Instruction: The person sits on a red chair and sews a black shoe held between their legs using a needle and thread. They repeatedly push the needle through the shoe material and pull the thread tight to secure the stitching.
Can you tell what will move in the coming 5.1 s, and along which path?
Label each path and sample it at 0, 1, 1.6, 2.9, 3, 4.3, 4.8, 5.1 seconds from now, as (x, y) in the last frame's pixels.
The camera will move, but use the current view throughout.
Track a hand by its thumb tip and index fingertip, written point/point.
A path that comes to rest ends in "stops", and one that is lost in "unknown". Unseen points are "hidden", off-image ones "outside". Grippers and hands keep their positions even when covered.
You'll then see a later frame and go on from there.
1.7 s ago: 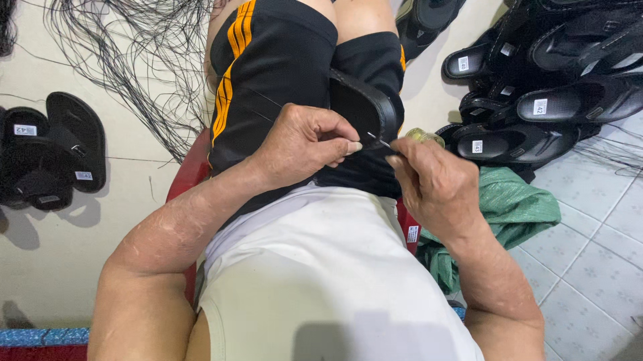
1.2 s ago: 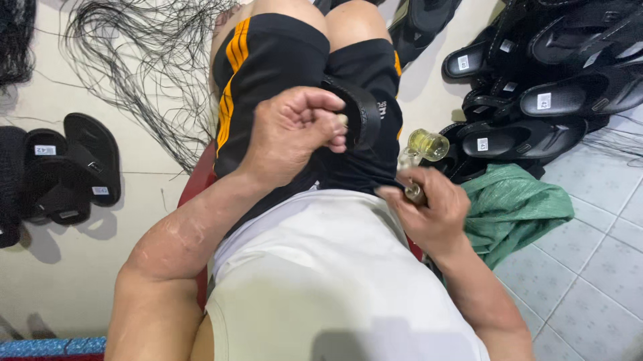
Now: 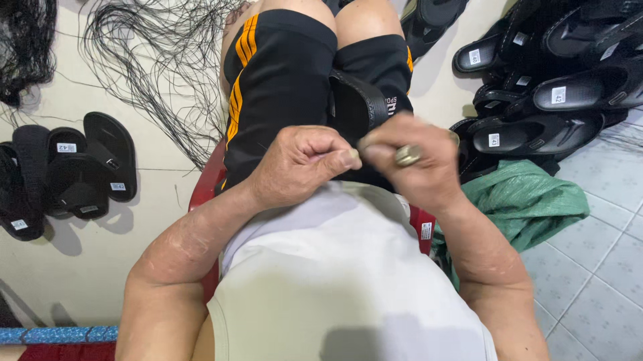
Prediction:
black sandal: (358, 106) (358, 106) (358, 106) (372, 112) (373, 112) (348, 94) stops
sewing awl with metal-capped handle: (406, 156) (431, 157) (435, 133) (402, 135) (400, 132) (390, 129) (403, 157) (415, 177)
black sewing thread: (360, 153) hidden (402, 126) hidden hidden (359, 113) (377, 138) (376, 137)
left hand: (356, 151)/(352, 168) (336, 152)/(339, 158) (353, 75)/(346, 104) (376, 146)/(370, 84) (376, 147)/(370, 83) (356, 113)/(361, 103) (365, 138)/(370, 128) (360, 120)/(359, 101)
right hand: (371, 144)/(370, 138) (411, 151)/(398, 142) (401, 138)/(412, 157) (414, 135)/(404, 139) (416, 139)/(408, 140) (397, 133)/(391, 127) (411, 167)/(407, 156) (418, 190)/(420, 172)

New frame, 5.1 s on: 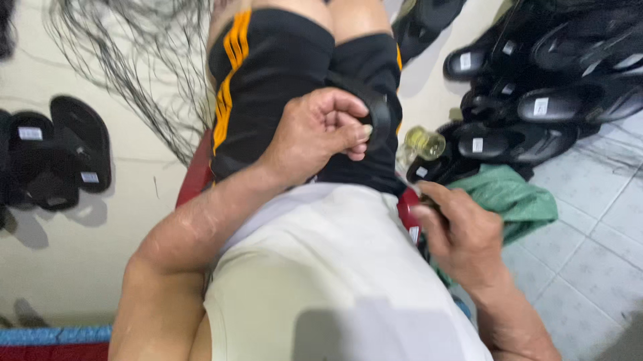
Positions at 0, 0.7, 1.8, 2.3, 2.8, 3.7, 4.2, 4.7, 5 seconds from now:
sewing awl with metal-capped handle: (416, 191) (460, 185) (450, 181) (406, 192) (475, 201) (434, 188) (463, 161) (412, 175) (545, 101)
black sewing thread: (380, 148) (381, 148) (369, 163) (347, 155) (352, 153) (353, 151) (383, 152) (356, 158) (405, 125)
left hand: (366, 129)/(364, 109) (359, 130)/(360, 138) (353, 165)/(347, 175) (351, 165)/(346, 175) (353, 162)/(348, 173) (355, 158)/(351, 168) (352, 151)/(349, 162) (362, 171)/(352, 182) (347, 144)/(341, 156)
right hand: (418, 204)/(421, 186) (416, 187)/(412, 182) (397, 178)/(400, 178) (378, 151)/(393, 149) (428, 170)/(439, 160) (390, 159)/(408, 144) (408, 168)/(415, 168) (371, 168)/(370, 154) (497, 88)/(506, 93)

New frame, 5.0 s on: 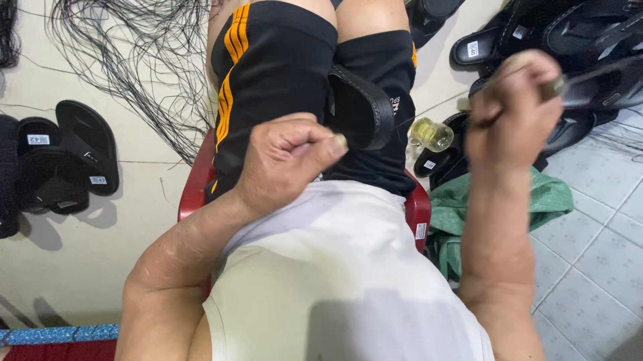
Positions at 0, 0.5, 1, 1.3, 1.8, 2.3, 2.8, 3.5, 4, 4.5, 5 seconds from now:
black sandal: (361, 107) (361, 107) (361, 107) (361, 107) (361, 107) (361, 107) (361, 107) (369, 122) (368, 124) (359, 135) (357, 146)
sewing awl with metal-capped handle: (553, 87) (611, 127) (447, 135) (438, 116) (439, 191) (442, 193) (388, 189) (396, 189) (392, 181) (382, 176) (390, 176)
black sewing thread: (404, 119) (311, 117) (405, 127) (402, 122) (416, 179) (279, 141) (277, 148) (274, 161) (274, 161) (317, 166) (360, 172)
left hand: (343, 142)/(338, 155) (209, 83)/(190, 74) (325, 102)/(339, 119) (364, 92)/(351, 118) (375, 163)/(363, 179) (176, 130)/(178, 131) (354, 203)/(344, 169) (373, 188)/(364, 167) (374, 181)/(365, 160) (365, 190)/(355, 169) (353, 175)/(363, 164)
right hand: (501, 76)/(511, 80) (589, 115)/(591, 116) (431, 133)/(420, 141) (418, 127)/(416, 146) (407, 199)/(410, 208) (443, 204)/(430, 173) (392, 197)/(390, 193) (403, 194)/(398, 192) (400, 181)/(395, 191) (387, 180)/(385, 180) (393, 179)/(387, 175)

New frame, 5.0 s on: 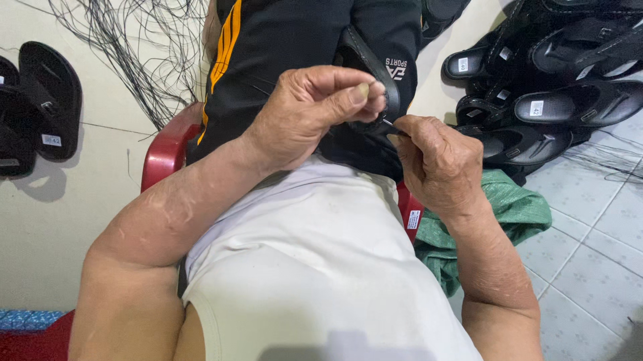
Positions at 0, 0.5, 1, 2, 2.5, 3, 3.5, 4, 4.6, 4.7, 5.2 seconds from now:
black sandal: (371, 72) (371, 72) (371, 72) (371, 72) (371, 72) (371, 72) (371, 72) (367, 91) (358, 95) stops
sewing awl with metal-capped handle: (398, 127) (403, 156) (410, 164) (548, 84) (573, 151) (526, 146) (436, 137) (424, 136) (435, 197) (441, 190) (380, 163)
black sewing thread: (372, 104) (388, 133) (385, 136) (408, 109) (380, 127) (411, 136) (390, 128) (393, 113) (394, 167) (384, 163) (331, 139)
left hand: (370, 94)/(380, 86) (376, 124)/(380, 114) (369, 117)/(370, 122) (362, 118)/(353, 127) (202, 26)/(208, 34) (361, 135)/(366, 145) (364, 60)/(355, 84) (363, 97)/(360, 116) (383, 171)/(379, 163) (352, 155)/(348, 150) (241, 82)/(217, 50)
right hand: (400, 132)/(395, 125) (405, 169)/(403, 159) (380, 153)/(389, 144) (496, 71)/(501, 74) (555, 142)/(556, 140) (595, 192)/(583, 195) (421, 134)/(393, 122) (389, 118)/(383, 137) (399, 167)/(396, 183) (408, 172)/(407, 174) (382, 173)/(384, 163)

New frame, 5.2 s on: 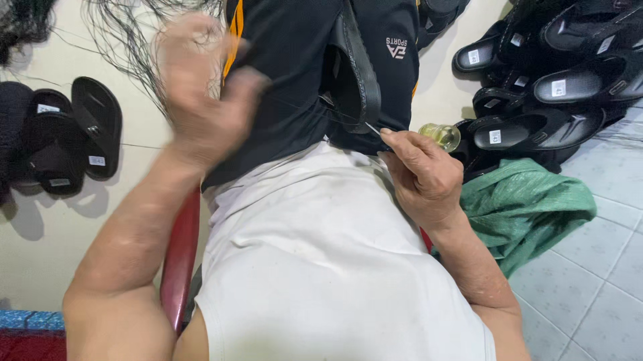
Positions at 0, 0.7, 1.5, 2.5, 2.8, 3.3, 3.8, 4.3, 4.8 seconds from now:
sewing awl with metal-capped handle: (384, 136) (391, 131) (375, 109) (391, 133) (423, 190) (412, 143) (455, 126) (390, 148) (639, 124)
black sewing thread: (330, 112) (261, 90) (261, 90) (368, 122) (383, 145) (373, 132) (374, 135) (347, 134) (330, 111)
left hand: (247, 74)/(223, 43) (377, 127)/(361, 97) (372, 122)/(363, 90) (359, 130)/(363, 122) (362, 110)/(361, 96) (360, 113)/(361, 123) (347, 124)/(344, 134) (352, 143)/(349, 147) (258, 67)/(250, 84)
right hand: (388, 149)/(386, 134) (396, 143)/(393, 133) (386, 116)/(377, 117) (390, 139)/(391, 131) (402, 181)/(402, 169) (368, 155)/(380, 166) (420, 146)/(402, 133) (365, 126)/(357, 125) (611, 105)/(617, 111)

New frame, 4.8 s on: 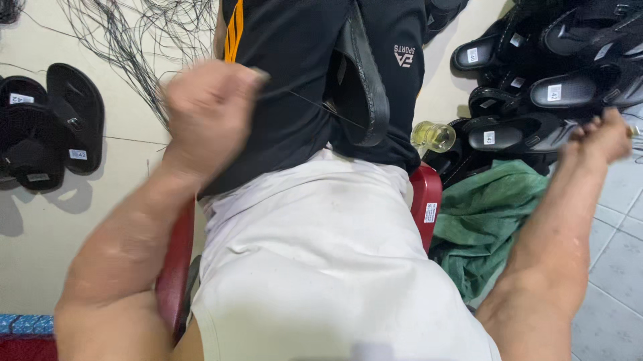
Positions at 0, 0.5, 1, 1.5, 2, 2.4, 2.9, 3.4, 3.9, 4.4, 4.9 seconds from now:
sewing awl with metal-capped handle: (629, 131) (431, 159) (456, 115) (443, 145) (394, 140) (403, 135) (376, 124) (387, 131) (389, 136) (421, 189) (437, 191)
black sewing thread: (328, 109) (375, 143) (405, 123) (280, 105) (266, 90) (266, 90) (266, 90) (264, 96) (366, 130) (374, 142) (384, 156)
left hand: (258, 72)/(249, 89) (344, 140)/(349, 149) (361, 58)/(351, 87) (217, 74)/(232, 68) (363, 138)/(347, 99) (380, 140)/(371, 109) (371, 138)/(362, 107) (350, 137)/(353, 136) (361, 135)/(359, 132) (353, 108)/(351, 93) (373, 116)/(371, 132)
right hand: (604, 111)/(609, 117) (412, 152)/(395, 143) (420, 130)/(421, 147) (439, 157)/(429, 131) (403, 147)/(396, 140) (417, 139)/(407, 139) (385, 125)/(379, 127) (393, 131)/(396, 129) (397, 139)/(392, 134) (395, 183)/(411, 163) (389, 187)/(397, 195)

